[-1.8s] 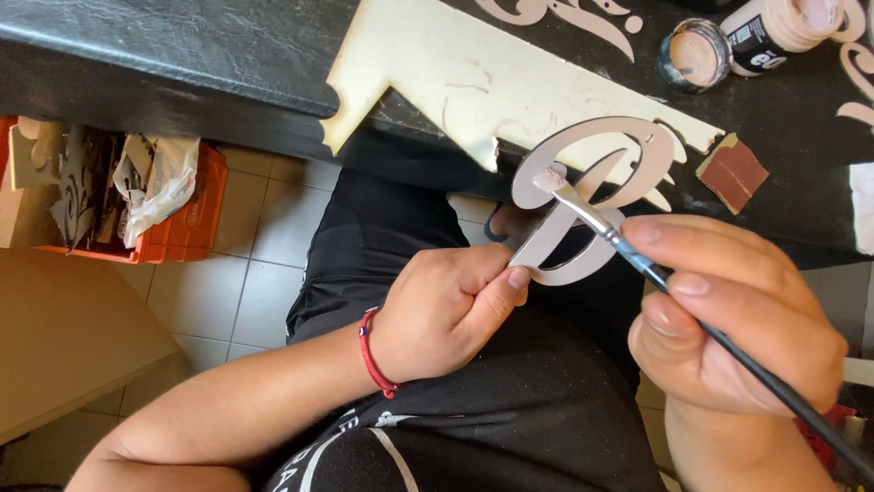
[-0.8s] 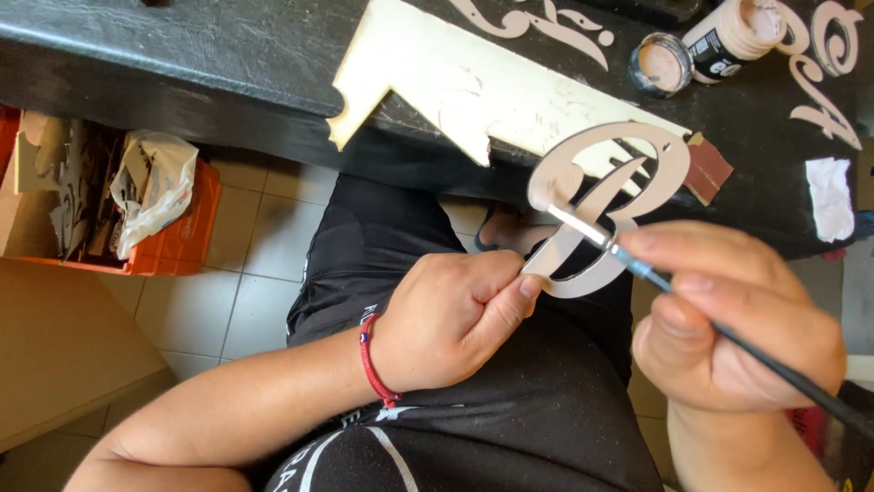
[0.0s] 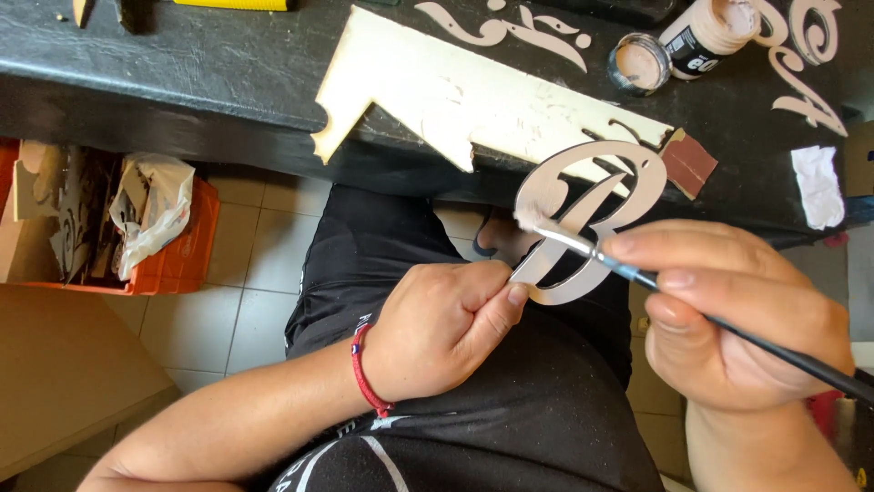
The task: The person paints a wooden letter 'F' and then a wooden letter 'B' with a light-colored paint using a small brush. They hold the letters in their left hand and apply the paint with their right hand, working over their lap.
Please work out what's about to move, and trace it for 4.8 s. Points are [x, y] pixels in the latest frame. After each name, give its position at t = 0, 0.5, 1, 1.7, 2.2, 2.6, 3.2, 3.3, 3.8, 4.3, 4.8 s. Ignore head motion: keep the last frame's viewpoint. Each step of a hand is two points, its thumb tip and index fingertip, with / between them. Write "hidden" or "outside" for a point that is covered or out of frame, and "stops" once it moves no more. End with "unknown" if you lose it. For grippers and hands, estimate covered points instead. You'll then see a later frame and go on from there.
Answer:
wooden letter B: [580, 213] [577, 219] [575, 218] [584, 225] [588, 232] [585, 236] [581, 228] [584, 229] [587, 230] stops
black-handled paintbrush: [679, 297] [737, 272] [752, 289] [765, 264] [711, 318] [718, 317] [810, 306] [787, 334] [730, 326] [719, 334] [752, 343]
left hand: [520, 292]/[482, 316] [518, 293]/[480, 319] [520, 292]/[489, 323] [521, 301]/[488, 328] [523, 307]/[495, 334] [523, 307]/[487, 333] [521, 302]/[476, 326] stops
right hand: [664, 299]/[679, 280] [738, 275]/[753, 265] [744, 307]/[767, 301] [776, 278]/[802, 269] [693, 343]/[725, 318] [690, 309]/[714, 296] [797, 295]/[867, 294] [763, 324]/[843, 324] [697, 322]/[750, 299] [693, 323]/[706, 300] [758, 360]/[785, 332]

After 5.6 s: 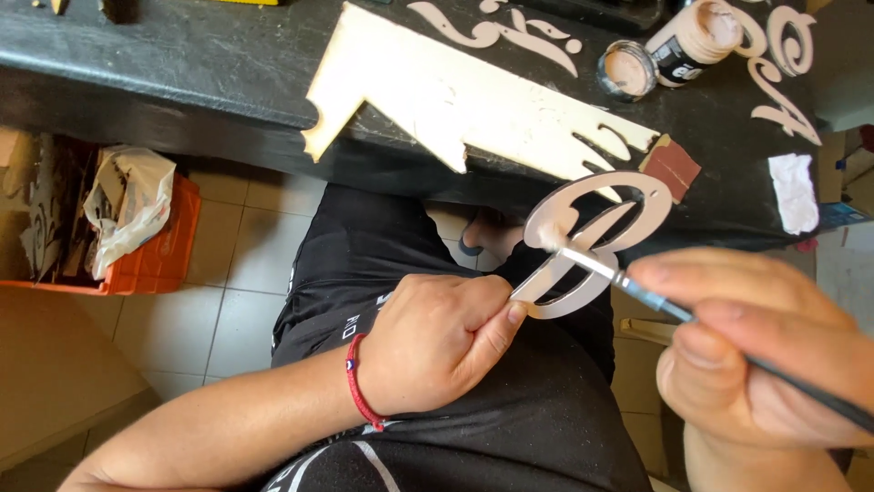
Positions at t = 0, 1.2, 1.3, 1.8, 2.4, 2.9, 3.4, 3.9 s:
wooden letter B: [583, 239] [578, 243] [581, 243] [539, 219] [564, 326] [526, 299] [509, 323] [513, 336]
black-handled paintbrush: [710, 329] [822, 302] [796, 320] [787, 254] [721, 319] [684, 310] [759, 379] [667, 346]
left hand: [517, 312]/[475, 331] [518, 310]/[475, 331] [520, 310]/[478, 331] [489, 246]/[426, 270] [522, 333]/[446, 312] [502, 297]/[502, 290] [497, 312]/[500, 311] [507, 324]/[501, 324]
right hand: [694, 329]/[714, 307] [844, 306]/[852, 291] [784, 323]/[816, 303] [828, 277]/[812, 241] [714, 297]/[719, 288] [673, 307]/[689, 313] [731, 381]/[724, 369] [654, 345]/[640, 338]

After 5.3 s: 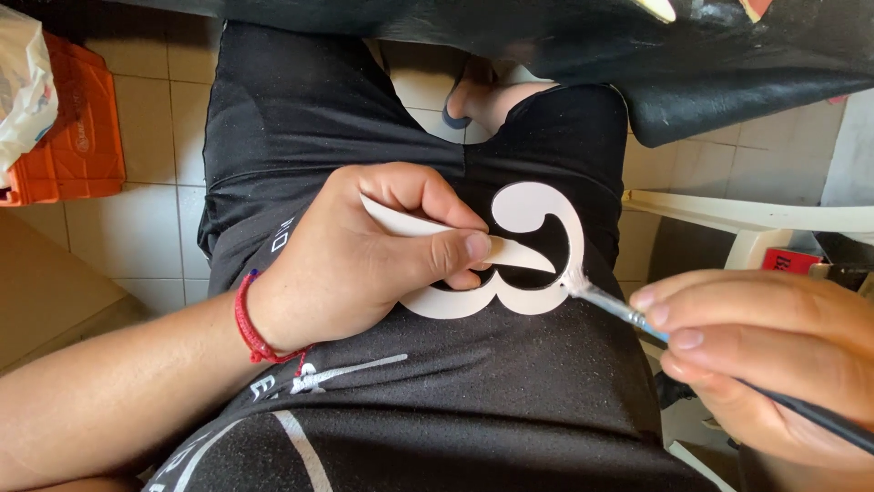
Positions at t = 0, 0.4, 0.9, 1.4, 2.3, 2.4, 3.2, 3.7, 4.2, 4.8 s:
wooden letter B: [500, 250] [504, 253] [500, 247] [503, 25] outside outside outside outside outside outside
black-handled paintbrush: [710, 362] [747, 304] [724, 395] outside outside outside [745, 0] [665, 61] outside outside
left hand: [491, 243]/[476, 246] [492, 247]/[477, 247] [489, 241]/[473, 244] outside/[458, 48] [494, 10]/[500, 25] [492, 13]/[501, 28] [489, 43]/[513, 93] [486, 39]/[514, 88] [487, 41]/[507, 90] [479, 45]/[496, 92]
right hand: [680, 362]/[685, 335] [710, 302]/[715, 275] [681, 397]/[692, 370] outside outside outside outside [637, 48]/[635, 23] outside outside

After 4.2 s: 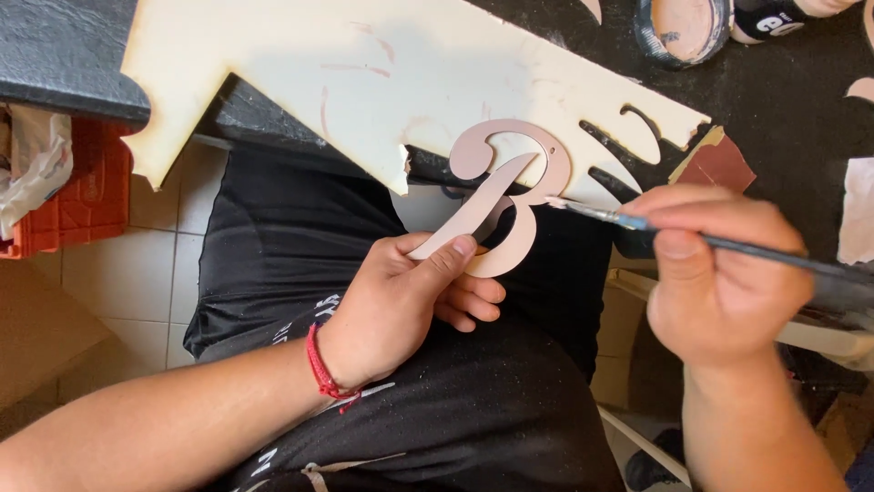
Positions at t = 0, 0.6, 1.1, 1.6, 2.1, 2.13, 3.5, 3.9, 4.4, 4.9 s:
black-handled paintbrush: [699, 238] [723, 166] [706, 160] [698, 162] [686, 258] [686, 261] [696, 275] [687, 249] [683, 246] [681, 260]
right hand: [670, 226]/[658, 214] [698, 158]/[692, 153] [647, 149]/[645, 141] [636, 147]/[638, 142] [636, 243]/[634, 237] [643, 241]/[640, 233] [675, 250]/[678, 262] [631, 216]/[644, 218] [644, 217]/[646, 230] [624, 217]/[625, 212]

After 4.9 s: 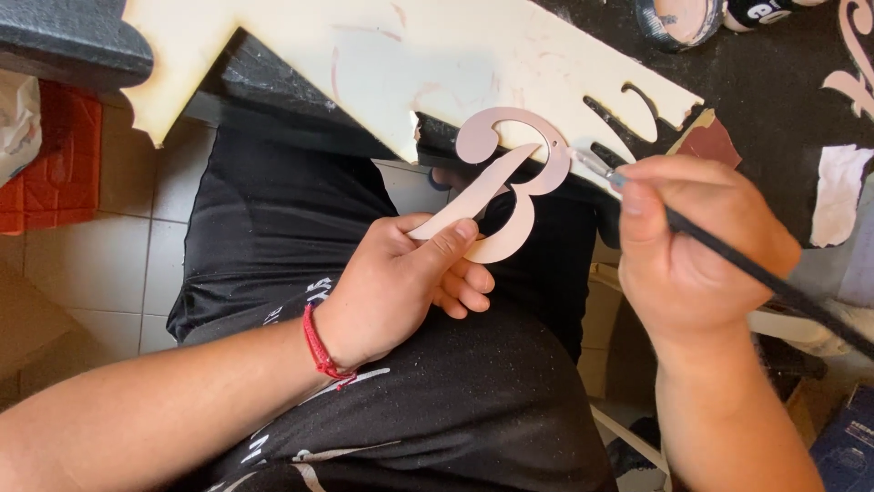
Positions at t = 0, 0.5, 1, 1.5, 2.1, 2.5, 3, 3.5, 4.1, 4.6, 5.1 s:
black-handled paintbrush: [690, 228] [708, 208] [733, 193] [741, 173] [690, 219] [652, 248] [605, 320] [676, 297] [622, 240] [702, 268] [672, 202]
right hand: [638, 185]/[633, 186] [672, 178]/[671, 188] [700, 164]/[696, 172] [702, 155]/[700, 153] [634, 182]/[635, 200] [595, 215]/[602, 227] [561, 287]/[578, 262] [662, 300]/[680, 272] [624, 224]/[617, 230] [695, 252]/[689, 255] [598, 191]/[605, 195]

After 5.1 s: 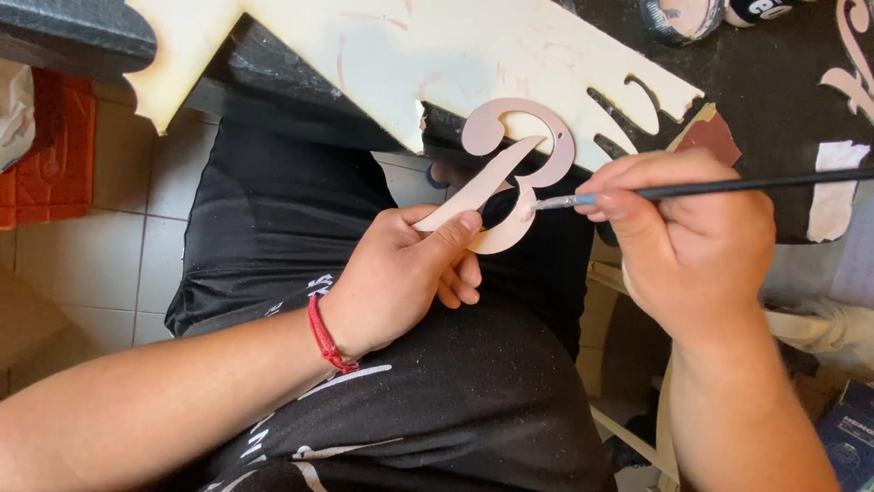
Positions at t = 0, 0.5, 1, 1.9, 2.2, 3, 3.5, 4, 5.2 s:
black-handled paintbrush: [676, 190] [662, 164] [667, 172] [682, 151] [684, 163] [662, 302] [674, 200] [584, 323] [657, 276]
right hand: [602, 179]/[609, 184] [575, 168]/[590, 175] [587, 161]/[606, 172] [624, 128]/[628, 145] [610, 139]/[623, 155] [600, 271]/[609, 265] [627, 179]/[631, 195] [555, 301]/[573, 287] [618, 259]/[626, 254]

